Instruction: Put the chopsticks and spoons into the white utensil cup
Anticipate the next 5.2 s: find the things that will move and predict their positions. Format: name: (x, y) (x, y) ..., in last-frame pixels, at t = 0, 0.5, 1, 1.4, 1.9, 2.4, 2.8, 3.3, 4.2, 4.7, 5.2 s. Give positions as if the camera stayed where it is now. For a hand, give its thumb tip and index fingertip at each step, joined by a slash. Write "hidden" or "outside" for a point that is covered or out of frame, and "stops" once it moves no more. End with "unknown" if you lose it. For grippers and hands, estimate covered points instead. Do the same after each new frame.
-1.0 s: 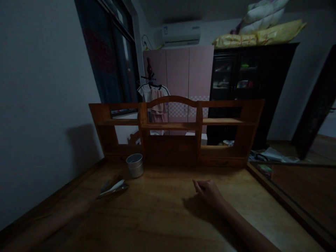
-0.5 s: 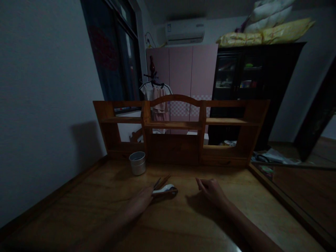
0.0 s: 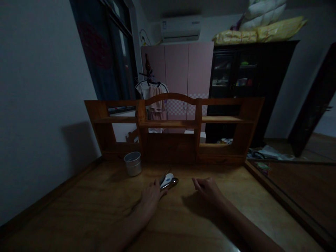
white utensil cup: (133, 164) (133, 164) (133, 164) (133, 164) (133, 164) (133, 164) (133, 162) (180, 166) (199, 168) stops
left hand: (165, 190)/(158, 183) (167, 194)/(160, 187) (160, 197)/(161, 191) (160, 200)/(165, 195) (154, 182)/(152, 186) (146, 167)/(142, 166) (142, 166)/(131, 161) (184, 178)/(178, 162) (156, 173)/(153, 173) (161, 178)/(160, 173) (159, 180)/(158, 178)
right hand: (194, 180)/(198, 191) (194, 180)/(197, 191) (193, 180)/(197, 192) (193, 180)/(197, 191) (194, 180)/(198, 192) (193, 180)/(198, 192) (194, 180)/(198, 191) (191, 186)/(197, 162) (195, 174)/(206, 160) (194, 173)/(211, 158) (196, 178)/(201, 164)

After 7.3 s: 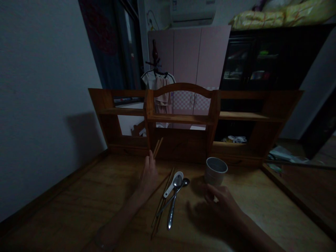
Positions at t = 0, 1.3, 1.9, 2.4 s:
pair of wooden chopsticks: (153, 157) (207, 184) (200, 180) (205, 183)
left hand: (155, 163)/(155, 154) (206, 199)/(212, 203) (204, 204)/(211, 201) (197, 211)/(209, 199)
right hand: (206, 194)/(207, 198) (210, 193)/(208, 193) (205, 193)/(202, 193) (205, 196)/(206, 201)

